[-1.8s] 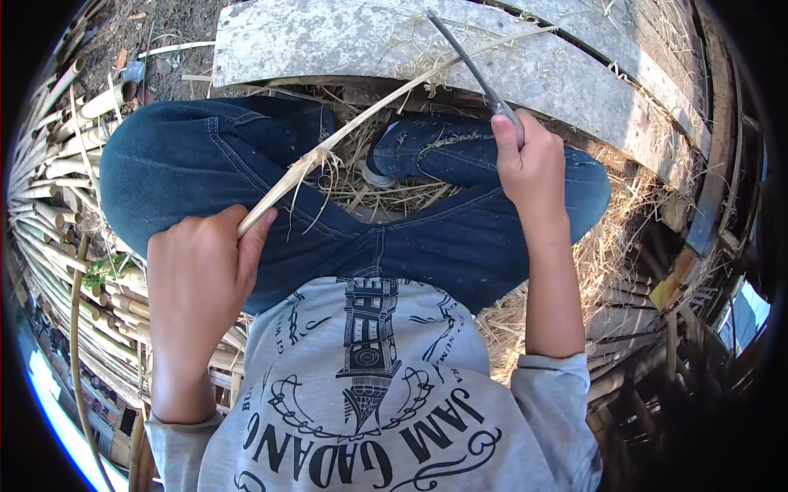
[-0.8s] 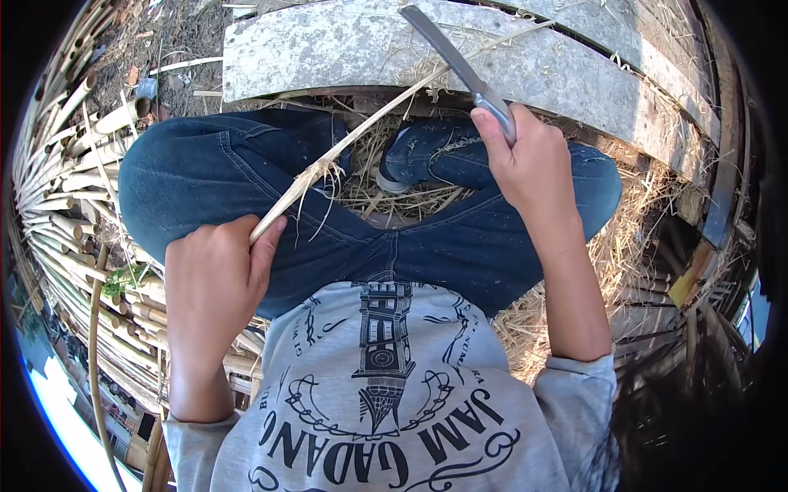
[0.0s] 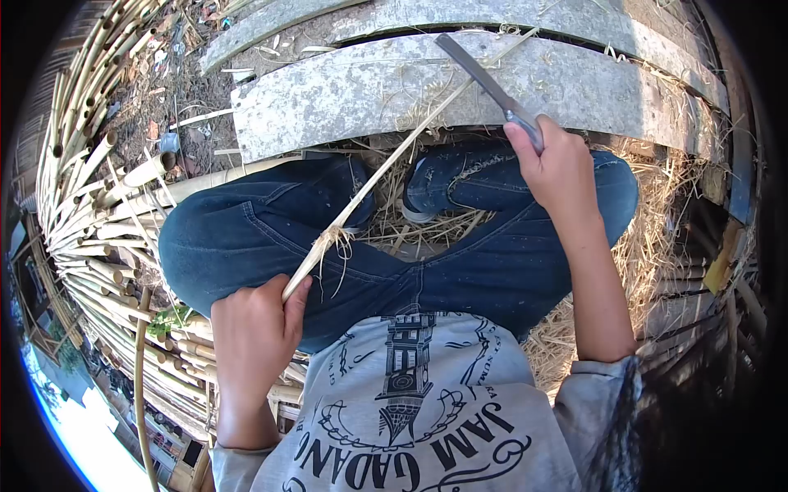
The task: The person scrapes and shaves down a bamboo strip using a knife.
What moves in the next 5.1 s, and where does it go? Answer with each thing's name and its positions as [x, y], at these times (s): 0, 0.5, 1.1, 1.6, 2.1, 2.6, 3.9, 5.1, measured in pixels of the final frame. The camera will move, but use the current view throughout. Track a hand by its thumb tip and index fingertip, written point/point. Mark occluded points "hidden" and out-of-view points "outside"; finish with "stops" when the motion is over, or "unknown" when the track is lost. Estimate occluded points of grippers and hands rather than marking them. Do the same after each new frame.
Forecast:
long tapered bamboo strip: [384, 169] [383, 168] [385, 159] [390, 158] [394, 158] [395, 157] [420, 154] [420, 154]
steel knife with metal handle: [511, 108] [476, 144] [498, 119] [516, 108] [549, 88] [581, 80] [563, 198] [568, 198]
right hand: [502, 127]/[534, 148] [474, 168]/[513, 172] [502, 140]/[537, 152] [515, 128]/[548, 144] [545, 102]/[574, 125] [578, 92]/[603, 119] [559, 206]/[551, 235] [571, 183]/[553, 218]

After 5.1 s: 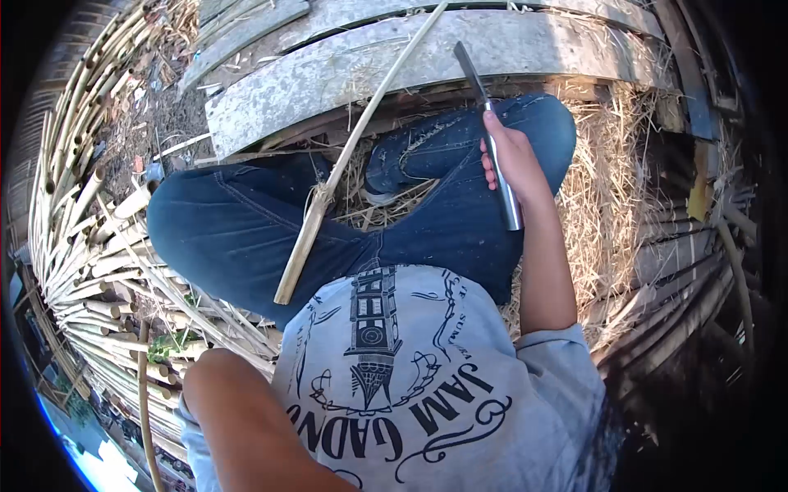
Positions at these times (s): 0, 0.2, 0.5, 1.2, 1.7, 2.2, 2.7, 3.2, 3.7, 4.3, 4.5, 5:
long tapered bamboo strip: [359, 128] [359, 128] [359, 128] [360, 123] [372, 138] [373, 157] [364, 154] [363, 168] [372, 163] [373, 169] [371, 172] [365, 178]
steel knife with metal handle: [490, 127] [492, 124] [507, 116] [463, 70] [466, 60] [476, 85] [472, 81] [473, 75] [476, 74] [470, 82] [462, 92] [449, 114]
right hand: [487, 111]/[485, 151] [484, 115]/[487, 155] [484, 126]/[494, 139] [464, 76]/[452, 89] [457, 70]/[461, 81] [465, 96]/[471, 108] [465, 90]/[467, 102] [467, 78]/[469, 93] [469, 77]/[470, 94] [460, 88]/[462, 104] [459, 97]/[462, 113] [443, 117]/[446, 132]

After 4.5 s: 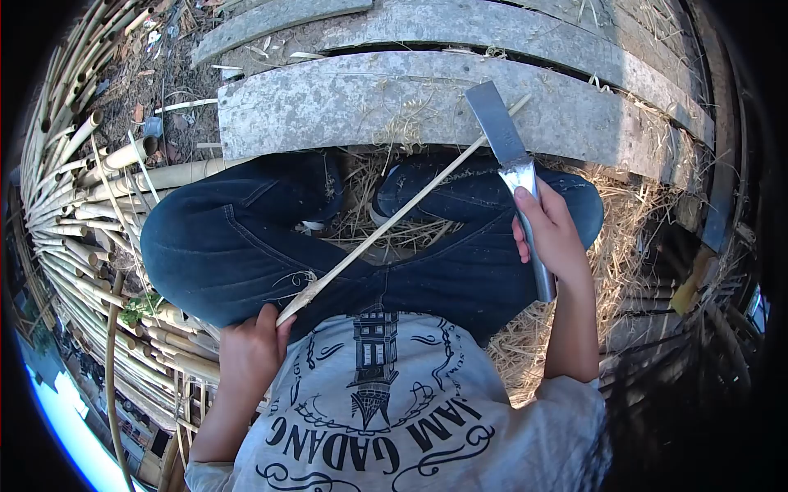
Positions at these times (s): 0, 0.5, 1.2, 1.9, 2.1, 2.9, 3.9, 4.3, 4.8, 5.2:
long tapered bamboo strip: [394, 220] [384, 227] [382, 228] [382, 225] [382, 223] [381, 222] [375, 226] [374, 225] [371, 225] [367, 229]
steel knife with metal handle: [520, 180] [500, 205] [508, 186] [524, 179] [518, 180] [505, 189] [465, 229] [479, 211] [458, 233] [428, 258]
right hand: [515, 187]/[511, 200] [495, 212]/[489, 219] [496, 200]/[497, 208] [511, 188]/[509, 189] [508, 193]/[505, 188] [498, 204]/[495, 201] [448, 250]/[452, 243] [471, 231]/[474, 231] [451, 255]/[454, 254] [420, 289]/[422, 272]

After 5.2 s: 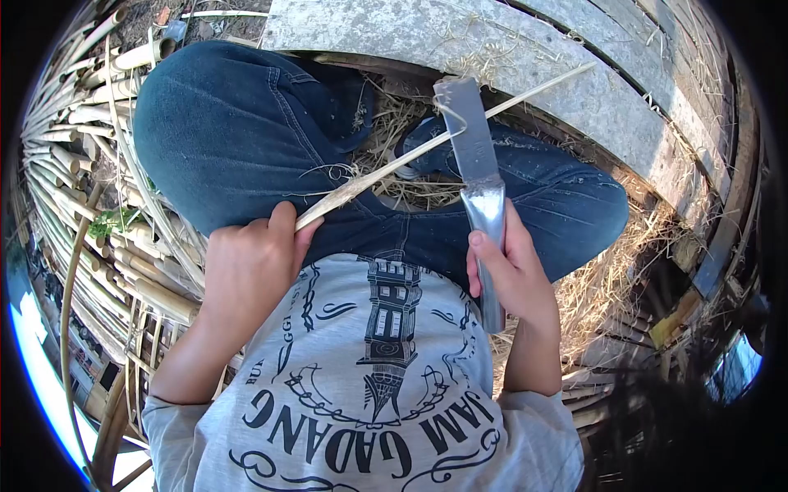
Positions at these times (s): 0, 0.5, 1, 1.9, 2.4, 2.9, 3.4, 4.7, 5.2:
long tapered bamboo strip: [426, 148] [418, 147] [418, 141] [406, 142] [405, 141] [409, 134] [407, 134] [404, 143] [450, 136]
steel knife with metal handle: [484, 199] [482, 198] [488, 186] [467, 189] [461, 199] [429, 226] [429, 231] [448, 215] [476, 188]
left hand: [309, 223]/[281, 235] [310, 221]/[281, 237] [322, 220]/[284, 237] [317, 217]/[282, 236] [321, 217]/[283, 235] [316, 217]/[280, 236] [316, 221]/[278, 238] [304, 224]/[275, 240] [345, 224]/[321, 227]
right hand: [471, 230]/[470, 215] [472, 222]/[473, 211] [464, 219]/[464, 205] [458, 212]/[447, 195] [455, 230]/[433, 213] [446, 252]/[415, 255] [429, 261]/[396, 245] [460, 247]/[430, 249] [450, 252]/[446, 202]

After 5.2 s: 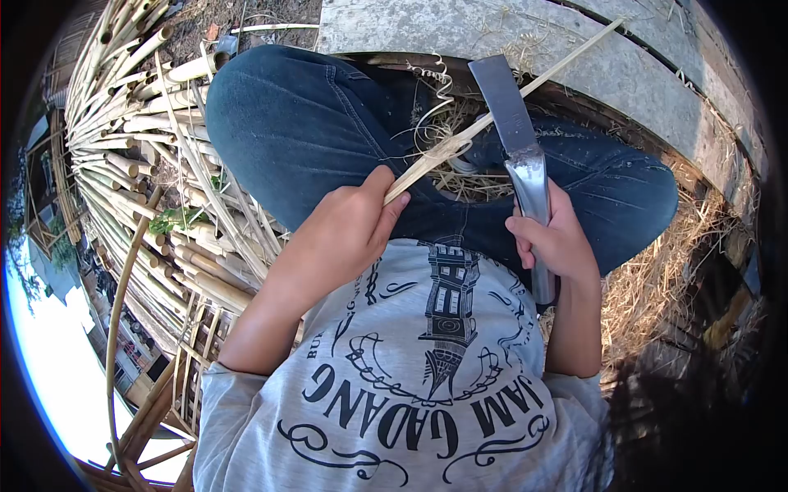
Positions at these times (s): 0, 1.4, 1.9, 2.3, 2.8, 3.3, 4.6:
steel knife with metal handle: [526, 167] [510, 185] [518, 182] [501, 199] [493, 201] [498, 191] [507, 188]
right hand: [505, 229]/[500, 183] [495, 249]/[492, 225] [499, 245]/[492, 210] [495, 253]/[482, 210] [496, 265]/[482, 242] [490, 244]/[492, 226] [494, 255]/[505, 241]

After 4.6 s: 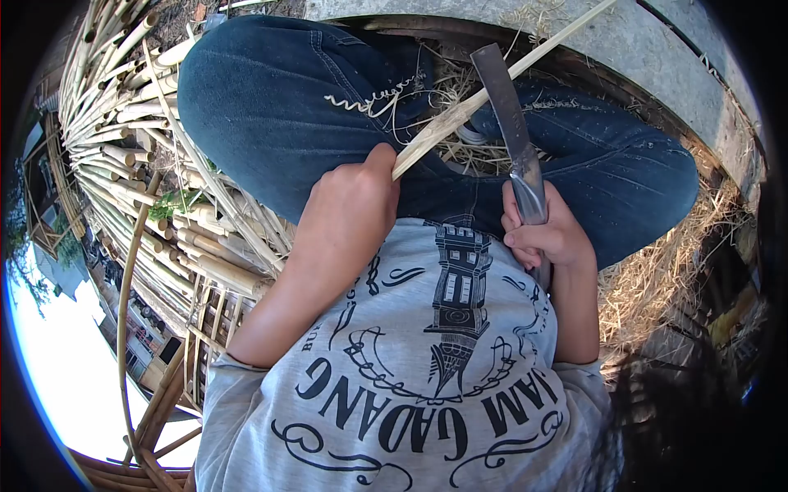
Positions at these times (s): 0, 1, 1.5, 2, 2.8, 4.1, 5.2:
long tapered bamboo strip: [495, 86] [500, 85] [536, 66] [538, 80] [563, 33] hidden hidden
steel knife with metal handle: [524, 166] [507, 171] [550, 102] [563, 104] [512, 152] [663, 112] [680, 165]
left hand: [394, 175]/[380, 175] [402, 174]/[384, 177] [435, 194]/[397, 176] [451, 230]/[418, 216] [474, 197]/[447, 192] [576, 239]/[519, 215] [637, 248]/[576, 229]
right hand: [509, 241]/[521, 226] [499, 247]/[510, 228] [487, 138]/[514, 134] [493, 136]/[509, 139] [515, 202]/[534, 168] [661, 148]/[676, 152] [684, 203]/[706, 210]

